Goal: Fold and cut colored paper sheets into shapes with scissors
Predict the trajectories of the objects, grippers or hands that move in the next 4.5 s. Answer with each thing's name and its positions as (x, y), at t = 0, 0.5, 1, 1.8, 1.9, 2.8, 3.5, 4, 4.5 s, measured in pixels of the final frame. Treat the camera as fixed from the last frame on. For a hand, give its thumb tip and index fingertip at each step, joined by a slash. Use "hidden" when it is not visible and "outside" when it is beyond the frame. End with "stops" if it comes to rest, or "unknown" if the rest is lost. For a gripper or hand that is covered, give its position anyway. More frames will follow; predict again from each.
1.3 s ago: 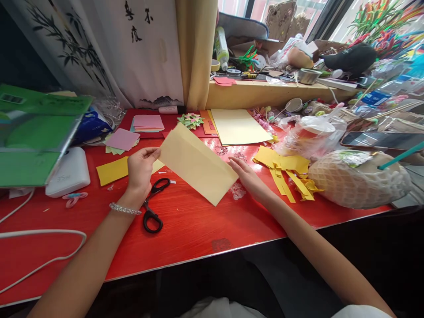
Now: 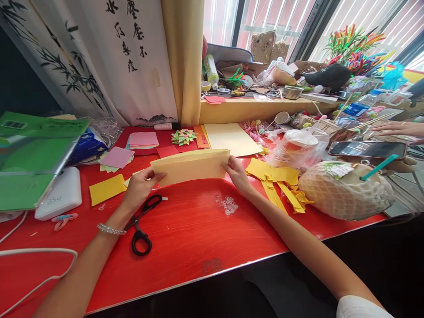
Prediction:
pale yellow rectangular paper sheets: (191, 166) (191, 167) (190, 169) (191, 176) (191, 176) (190, 168) stops
left hand: (166, 175)/(166, 170) (169, 178)/(168, 175) (167, 175)/(168, 172) (167, 182)/(165, 182) (166, 181)/(165, 182) (166, 177)/(162, 180) (168, 178)/(167, 176) (168, 178)/(168, 178) (168, 178)/(167, 180)
right hand: (223, 162)/(220, 159) (221, 166)/(220, 158) (222, 164)/(217, 160) (221, 171)/(215, 167) (220, 172)/(215, 168) (222, 167)/(224, 173) (222, 167)/(221, 169) (224, 166)/(226, 171) (224, 166)/(226, 171)

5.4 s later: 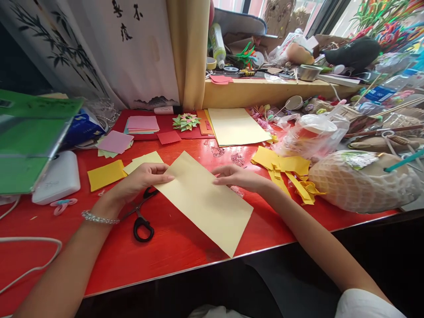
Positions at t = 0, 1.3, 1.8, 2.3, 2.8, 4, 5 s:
pale yellow rectangular paper sheets: (203, 201) (200, 185) (200, 179) (197, 165) (194, 161) (150, 133) (194, 162)
black-handled scissors: (140, 213) (140, 213) (140, 213) (140, 213) (140, 213) (141, 215) (226, 149)
left hand: (174, 178)/(178, 174) (170, 161)/(171, 151) (182, 171)/(179, 172) (188, 175)/(186, 175) (188, 173)/(189, 170) (154, 152)/(155, 151) (183, 172)/(187, 166)
right hand: (215, 180)/(209, 182) (208, 178)/(204, 178) (210, 171)/(206, 172) (213, 168)/(209, 170) (212, 169)/(207, 170) (144, 223)/(147, 205) (231, 143)/(217, 151)

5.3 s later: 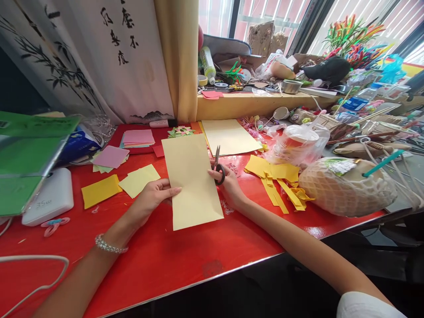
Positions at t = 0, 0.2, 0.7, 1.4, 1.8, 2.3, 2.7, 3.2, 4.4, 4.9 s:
pale yellow rectangular paper sheets: (192, 180) (194, 183) (196, 182) (170, 169) (133, 148) (141, 150) (139, 148) (137, 148) (141, 150) (147, 152)
black-handled scissors: (218, 167) (218, 167) (217, 168) (218, 166) (209, 185) (206, 191) stops
left hand: (183, 188)/(185, 182) (184, 189)/(187, 183) (188, 190)/(190, 184) (175, 182)/(176, 178) (155, 168)/(153, 162) (160, 170)/(159, 165) (161, 171)/(159, 165) (159, 169)/(157, 163) (160, 171)/(160, 165) (164, 173)/(164, 167)
right hand: (211, 172)/(209, 164) (210, 175)/(209, 164) (208, 178)/(210, 166) (213, 168)/(209, 166) (201, 190)/(199, 192) (198, 198)/(192, 195) (197, 197)/(192, 196) (196, 198)/(195, 200) stops

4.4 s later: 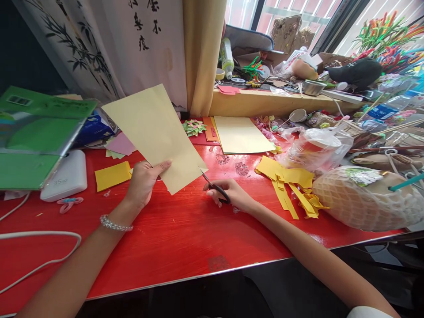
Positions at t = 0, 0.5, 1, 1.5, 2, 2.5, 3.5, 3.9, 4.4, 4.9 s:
pale yellow rectangular paper sheets: (157, 138) (163, 140) (167, 144) (168, 145) (172, 148) (177, 151) (182, 154) (185, 158) (188, 161) (190, 164)
left hand: (174, 161)/(173, 155) (178, 163)/(177, 158) (181, 165)/(180, 162) (183, 167)/(181, 165) (184, 167)/(184, 165) (187, 172)/(187, 166) (189, 175)/(189, 169) (191, 178)/(192, 170) (194, 179)/(195, 171) (196, 181)/(198, 178)
right hand: (207, 192)/(206, 195) (207, 192)/(208, 195) (207, 189)/(208, 194) (207, 190)/(211, 195) (208, 190)/(217, 198) (209, 188)/(217, 199) (209, 189)/(217, 198) (209, 188)/(216, 193) (209, 187)/(216, 191) (210, 185)/(223, 191)

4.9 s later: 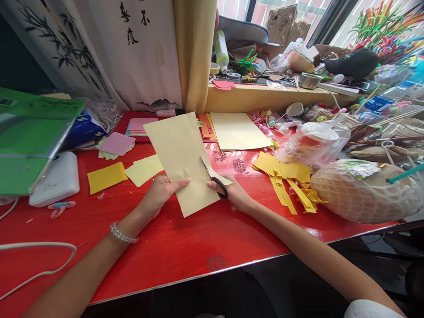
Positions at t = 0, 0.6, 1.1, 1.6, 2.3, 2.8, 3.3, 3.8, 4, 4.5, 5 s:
pale yellow rectangular paper sheets: (185, 163) (186, 165) (189, 168) (190, 171) (191, 172) (192, 173) (193, 174) (193, 175) (193, 175) stops
left hand: (192, 180)/(194, 177) (193, 182)/(196, 179) (195, 184)/(198, 180) (197, 186)/(199, 180) (197, 188)/(200, 182) (198, 188)/(200, 183) (198, 189)/(201, 183) (199, 189)/(201, 184) (200, 189)/(201, 185) (199, 190)/(202, 186) (201, 191)/(203, 189)

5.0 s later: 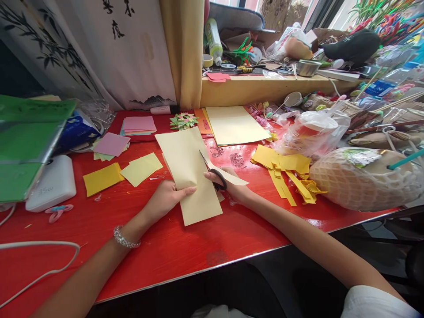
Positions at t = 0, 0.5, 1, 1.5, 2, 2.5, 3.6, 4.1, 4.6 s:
pale yellow rectangular paper sheets: (190, 175) (190, 176) (191, 177) (193, 179) (194, 180) (196, 181) (196, 180) (197, 180) (185, 164)
left hand: (198, 188)/(200, 185) (198, 189)/(200, 188) (199, 190)/(201, 190) (201, 192)/(201, 193) (202, 195)/(202, 196) (203, 195)/(203, 195) (204, 195)/(205, 196) (203, 196)/(205, 195) (194, 182)/(195, 177)
right hand: (207, 175)/(215, 185) (207, 174)/(215, 185) (206, 174)/(214, 184) (205, 174)/(216, 182) (206, 172)/(216, 181) (208, 167)/(214, 178) (207, 167)/(221, 176) (208, 166)/(218, 175) (210, 169)/(214, 178)

